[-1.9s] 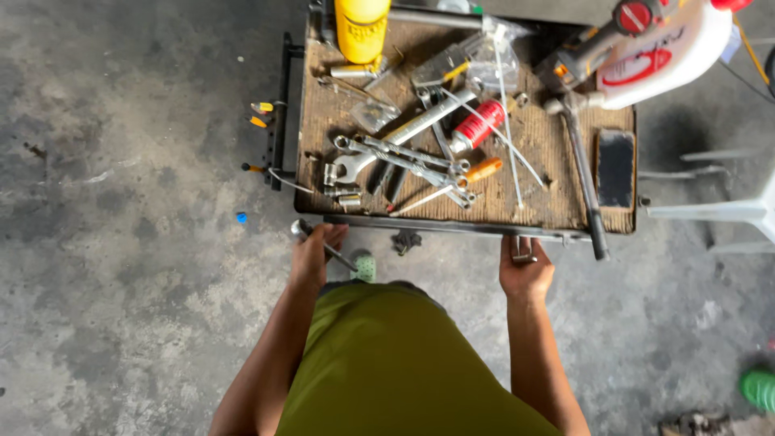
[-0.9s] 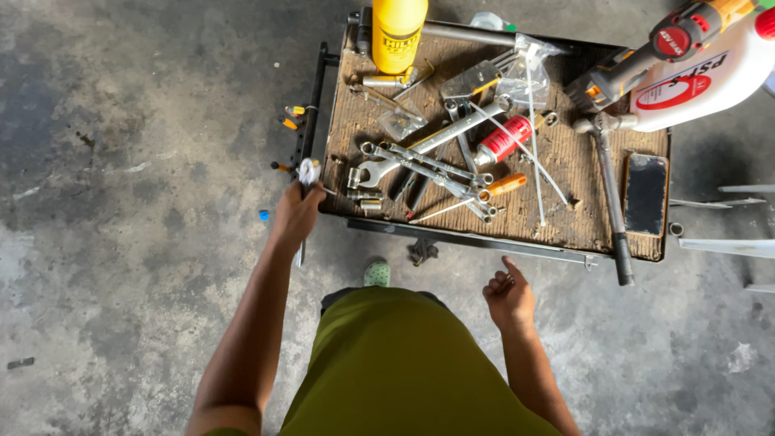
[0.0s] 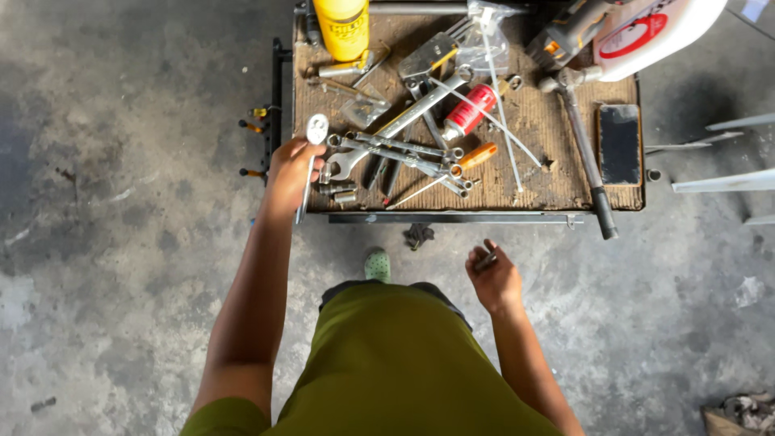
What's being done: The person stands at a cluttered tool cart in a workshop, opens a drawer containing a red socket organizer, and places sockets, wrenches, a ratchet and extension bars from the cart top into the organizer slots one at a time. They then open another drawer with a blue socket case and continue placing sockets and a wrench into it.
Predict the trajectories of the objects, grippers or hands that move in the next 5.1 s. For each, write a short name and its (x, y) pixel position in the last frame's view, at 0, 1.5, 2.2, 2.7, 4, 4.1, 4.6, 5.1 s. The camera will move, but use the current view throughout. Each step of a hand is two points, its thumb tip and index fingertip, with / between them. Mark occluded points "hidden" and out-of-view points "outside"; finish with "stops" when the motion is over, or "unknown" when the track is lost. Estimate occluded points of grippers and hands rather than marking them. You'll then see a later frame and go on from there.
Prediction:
chrome ratchet wrench: (309, 167) (470, 279) (532, 262) (526, 261) hidden hidden hidden hidden
small chrome sockets: (484, 260) (492, 319) (493, 326) (530, 327) (530, 218) (538, 227) (393, 233) (377, 266)
black drawer with red socket organizer: (454, 218) (465, 263) (476, 267) (466, 263) (463, 217) stops
left hand: (321, 144)/(321, 136) (484, 289)/(490, 275) (510, 276)/(521, 262) (394, 279)/(392, 265) (358, 223)/(352, 207) (357, 225)/(347, 206) (398, 240)/(396, 222) (379, 269)/(382, 264)
right hand: (498, 243)/(486, 237) (510, 305)/(497, 303) (513, 316)/(494, 316) (527, 324)/(523, 323) (518, 215)/(524, 210) (527, 216)/(529, 216) (440, 223)/(427, 213) (484, 216)/(459, 219)

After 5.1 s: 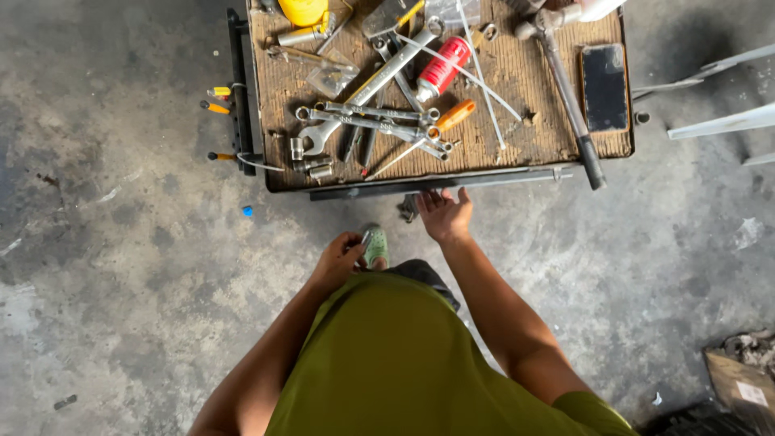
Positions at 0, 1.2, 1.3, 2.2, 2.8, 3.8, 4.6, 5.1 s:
small chrome sockets: (363, 241) (399, 270) (414, 263) hidden hidden (423, 249) stops
black drawer with red socket organizer: (436, 184) (436, 184) (436, 184) (436, 184) (436, 184) (436, 184) (454, 190) (449, 230)
black drawer with blue socket case: (436, 194) (450, 250) (454, 254) stops
left hand: (366, 243)/(368, 238) (408, 274)/(405, 266) (423, 267)/(420, 259) (451, 272)/(439, 244) (451, 278)/(437, 243) (407, 290)/(399, 263) (359, 256)/(352, 240) (380, 270)/(375, 253)
right hand: (468, 179)/(442, 184) (480, 311)/(448, 309) (480, 313)/(451, 313) (498, 314)/(477, 320) (512, 309)/(500, 320) (458, 271)/(461, 264) (513, 183)/(479, 174) (523, 271)/(495, 276)

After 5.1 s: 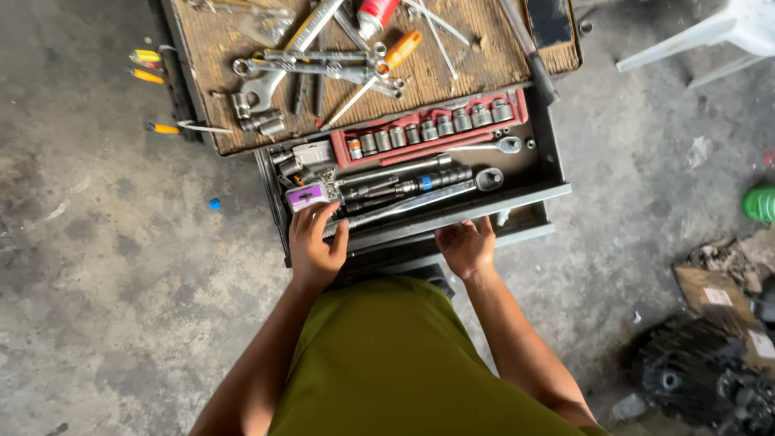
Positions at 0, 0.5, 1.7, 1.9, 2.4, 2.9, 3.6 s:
chrome ratchet wrench: (480, 147) (480, 147) (617, 190) (629, 210) (509, 208) (478, 181) (485, 234)
black drawer with red socket organizer: (412, 176) (407, 184) (412, 175) (407, 161) (393, 113) stops
left hand: (344, 221)/(336, 204) (383, 232)/(380, 217) (380, 249)/(361, 190) (375, 224)/(352, 161) (356, 129)/(308, 62) (368, 247)/(362, 228) (360, 285)/(339, 261)
right hand: (491, 206)/(464, 215) (502, 240)/(495, 242) (621, 206)/(645, 199) (664, 218)/(676, 220) (541, 197)/(543, 203) (492, 144)/(503, 151) (521, 181)/(502, 181)

